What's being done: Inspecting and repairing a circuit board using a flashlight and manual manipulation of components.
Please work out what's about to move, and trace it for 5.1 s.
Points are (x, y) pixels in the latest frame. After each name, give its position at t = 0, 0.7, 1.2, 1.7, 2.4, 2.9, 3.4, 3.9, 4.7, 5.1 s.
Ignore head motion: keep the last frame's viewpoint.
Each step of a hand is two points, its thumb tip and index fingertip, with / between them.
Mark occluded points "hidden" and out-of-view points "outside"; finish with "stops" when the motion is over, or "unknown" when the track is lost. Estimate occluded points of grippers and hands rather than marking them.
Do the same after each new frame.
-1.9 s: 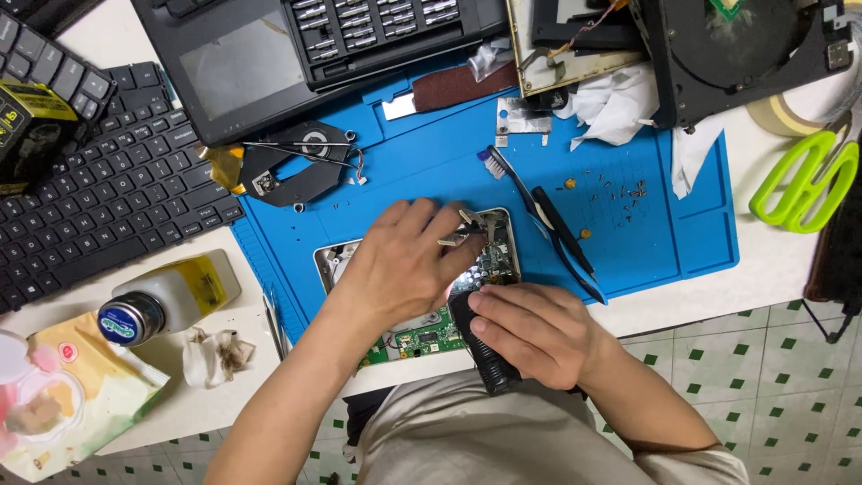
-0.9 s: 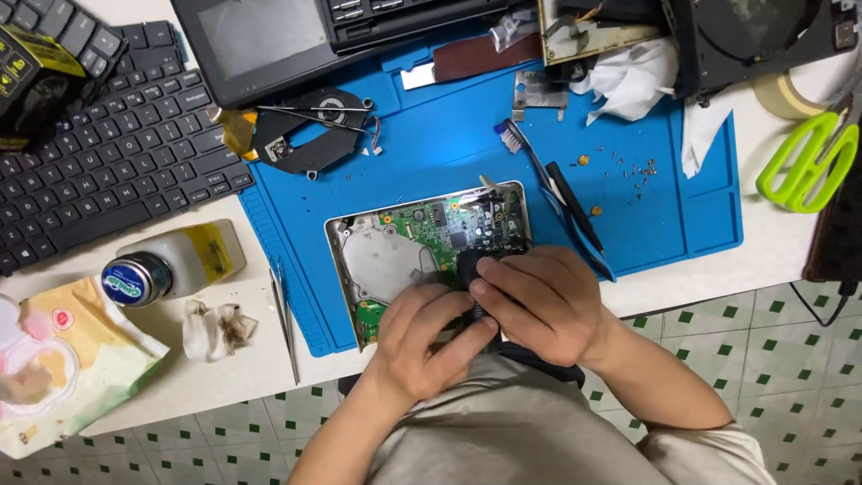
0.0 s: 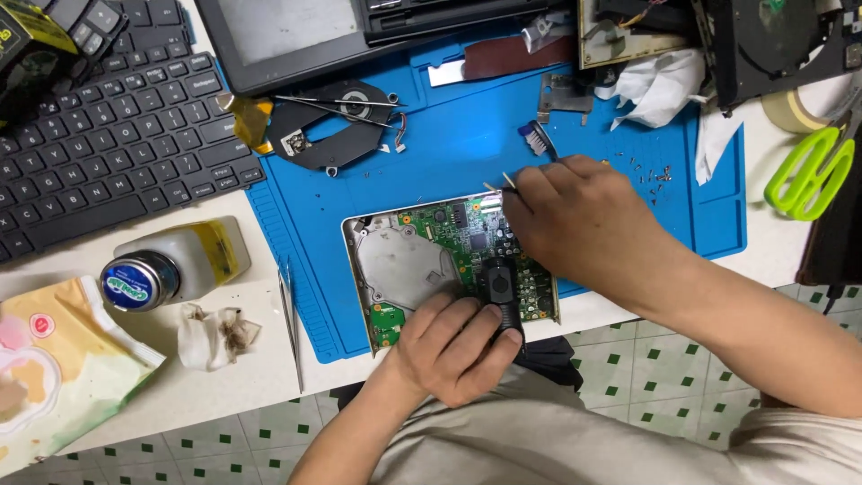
black flashlight: (502, 303) (484, 293) (479, 295) (460, 291) (446, 278) (444, 276) (443, 279) (454, 274) (467, 290) (461, 299)
left hand: (509, 338)/(512, 334) (495, 328)/(497, 319) (488, 331)/(492, 321) (457, 333)/(485, 317) (443, 323)/(473, 302) (443, 328)/(471, 298) (445, 323)/(468, 300) (456, 315)/(474, 299) (492, 329)/(484, 322) (481, 326)/(472, 323)
right hand: (519, 186)/(535, 219) (514, 186)/(515, 203) (509, 203)/(510, 202) (507, 206)/(519, 207) (494, 215)/(510, 213) (487, 219)/(500, 213) (495, 206)/(511, 202) (499, 211)/(515, 203) (554, 202)/(506, 190) (518, 204)/(493, 184)

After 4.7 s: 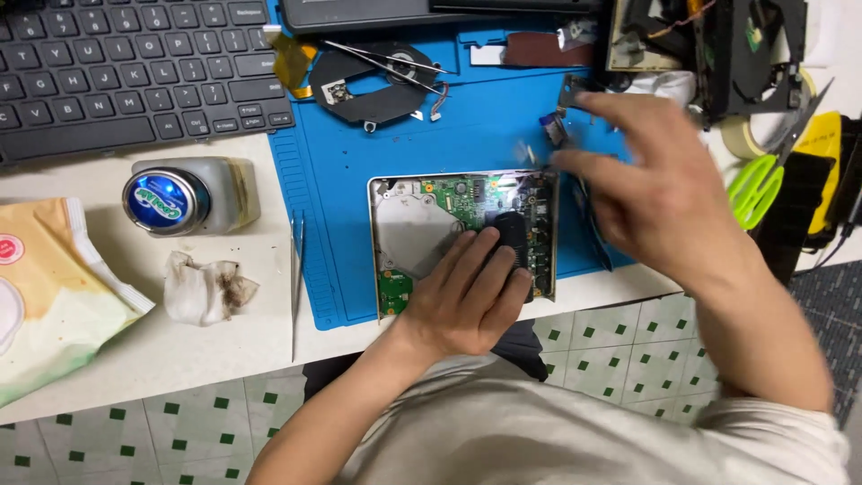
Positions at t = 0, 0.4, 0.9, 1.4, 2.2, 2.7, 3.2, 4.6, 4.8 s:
black flashlight: (509, 249) (499, 259) (537, 286) (602, 237) (623, 331) (585, 344) (570, 340) (514, 317) (519, 306)
green circuit board in metal casing: (463, 241) (463, 241) (463, 241) (468, 231) (452, 225) (466, 215) (477, 208) (456, 201) (456, 201)
left hand: (528, 287)/(525, 278) (513, 287)/(511, 280) (563, 353)/(577, 334) (402, 248)/(370, 237) (491, 137)/(487, 128) unknown
right hand: (592, 176)/(554, 160) (565, 173)/(551, 150) (547, 305)/(527, 292) (582, 246)/(592, 218) (618, 349)/(639, 299) (573, 357)/(593, 329) (555, 361)/(574, 340) (507, 342)/(512, 312) (512, 324)/(522, 298)

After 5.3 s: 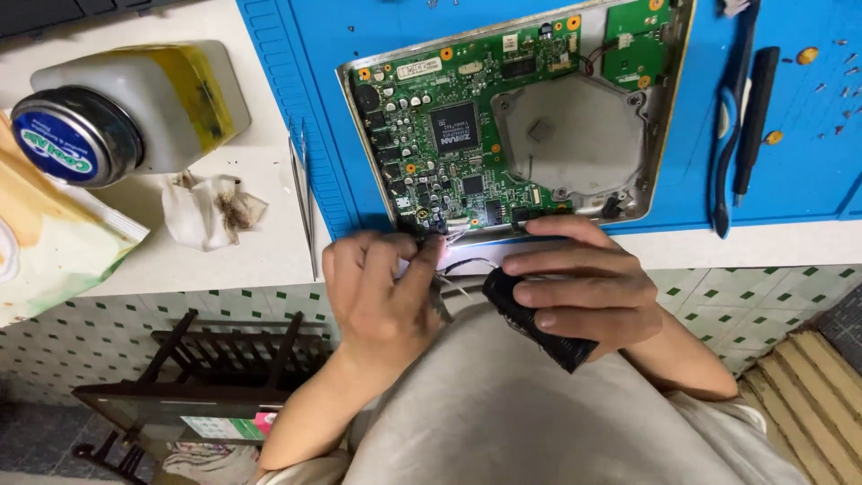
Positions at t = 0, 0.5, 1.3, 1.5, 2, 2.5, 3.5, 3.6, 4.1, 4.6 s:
black flashlight: (537, 318) (532, 303) (528, 294) (529, 294) (536, 304) (531, 316) (531, 304) (531, 304) (546, 319) (536, 307)
small cable with white connectors: hidden hidden hidden hidden hidden hidden hidden hidden (431, 309) (394, 322)
left hand: (430, 245)/(434, 253) (437, 252)/(440, 257) (433, 250)/(462, 250) (438, 247)/(459, 252) (444, 248)/(462, 246) (435, 243)/(448, 241) (444, 255)/(447, 239) (438, 247)/(448, 242) (432, 313)/(441, 288) (396, 305)/(408, 286)
right hand: (537, 320)/(532, 330) (561, 337)/(531, 300) (558, 314)/(518, 293) (556, 306)/(520, 288) (560, 308)/(528, 299) (534, 323)/(519, 327) (550, 311)/(510, 295) (548, 313)/(509, 295) (567, 335)/(527, 304) (527, 321)/(535, 291)

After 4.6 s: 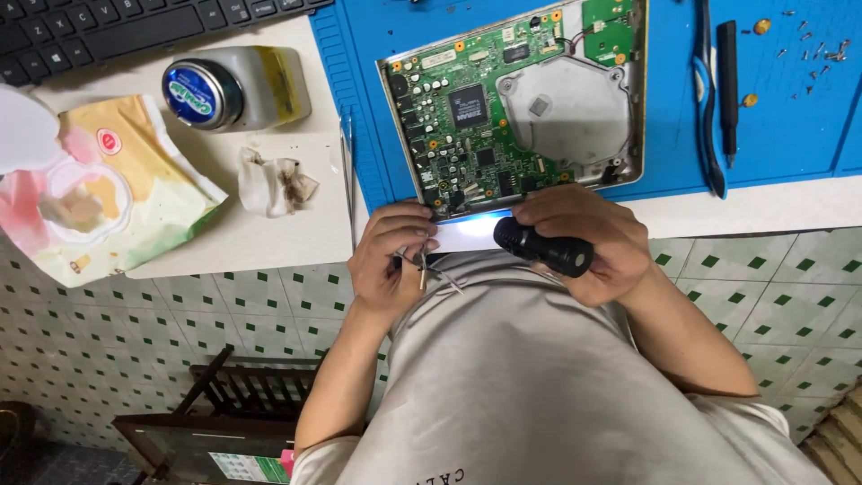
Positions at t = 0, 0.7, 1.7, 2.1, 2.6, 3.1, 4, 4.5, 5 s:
black flashlight: (543, 247) (545, 244) (549, 250) (547, 251) (576, 248) (533, 257) (507, 238) (494, 241) (482, 243)
small cable with white connectors: (418, 265) (385, 236) (390, 249) (382, 245) (363, 246) (364, 217) (398, 269) (387, 238) (394, 249)
left hand: (419, 246)/(430, 237) (382, 210)/(401, 218) (385, 252)/(413, 230) (371, 246)/(393, 224) (352, 253)/(374, 228) (357, 241)/(330, 194) (415, 252)/(422, 242) (412, 227)/(411, 227) (413, 233)/(412, 228)
right hand: (536, 259)/(540, 232) (535, 260)/(542, 230) (538, 269)/(551, 228) (539, 266)/(551, 229) (548, 267)/(562, 227) (563, 305)/(527, 267) (504, 213)/(493, 222) (470, 179)/(461, 190) (475, 185)/(463, 208)

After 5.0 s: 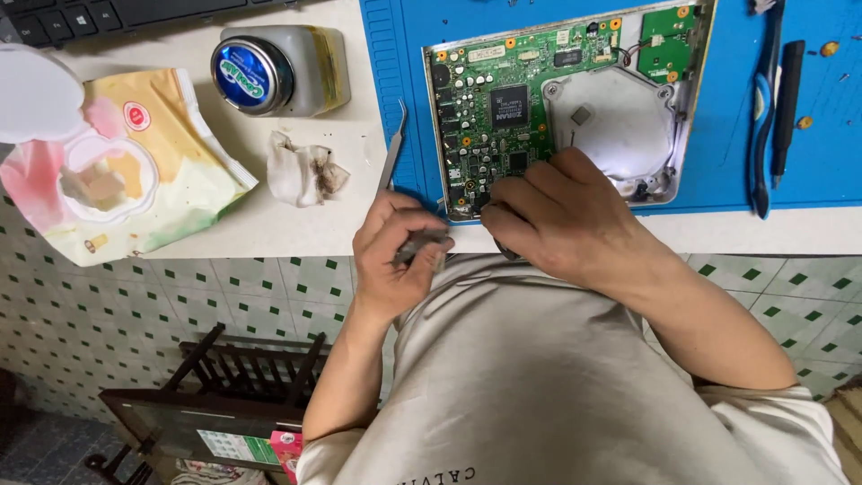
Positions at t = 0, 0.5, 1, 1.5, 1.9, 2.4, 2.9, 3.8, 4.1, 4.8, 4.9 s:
black flashlight: (515, 248) (505, 261) (502, 252) (586, 271) (583, 295) (576, 248) (578, 240) (560, 244) (562, 245) (544, 249) (548, 247)
small cable with white connectors: (420, 247) (444, 243) (454, 240) (479, 223) (491, 223) (466, 231) (460, 231) (452, 232) (455, 219) (447, 233) (443, 233)
left hand: (441, 231)/(440, 226) (450, 218)/(458, 211) (443, 231)/(462, 208) (467, 229)/(484, 210) (475, 219)/(495, 213) (468, 216)/(484, 222) (456, 219)/(460, 244) (481, 221)/(462, 237) (482, 218)/(488, 223) (476, 259)/(478, 234) (463, 288)/(444, 233)
right hand: (513, 188)/(498, 211) (512, 205)/(503, 232) (525, 208)/(505, 227) (572, 255)/(560, 229) (560, 302)/(574, 291) (557, 302)/(568, 236) (553, 272)/(573, 223) (537, 270)/(555, 231) (545, 270)/(560, 230) (549, 254)/(534, 243) (553, 257)/(538, 242)

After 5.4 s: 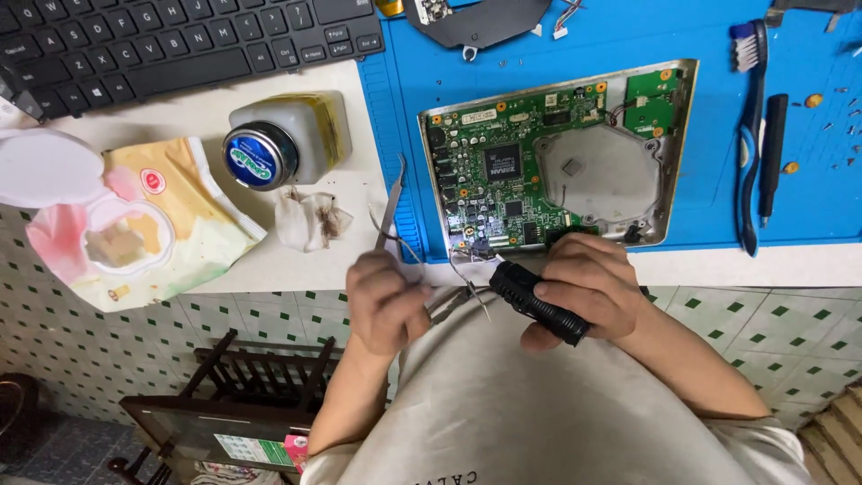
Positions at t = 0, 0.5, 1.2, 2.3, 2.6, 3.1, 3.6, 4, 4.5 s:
black flashlight: (537, 303) (542, 304) (543, 304) (517, 346) (495, 306) (485, 292) (493, 289) (496, 287) (487, 289)
small cable with white connectors: (395, 238) (417, 230) (408, 215) stops
left hand: (419, 290)/(429, 284) (426, 281)/(448, 270) (414, 294)/(437, 280) (498, 320)/(528, 304) (514, 321)/(508, 286) (516, 301)/(494, 273) (519, 294)/(505, 270) (516, 286)/(509, 268) (512, 281)/(505, 266)
right hand: (552, 306)/(528, 293) (512, 330)/(532, 291) (514, 332)/(538, 292) (558, 318)/(581, 273) (555, 260)/(571, 209) (539, 249)/(581, 218) (544, 263)/(586, 223) stops

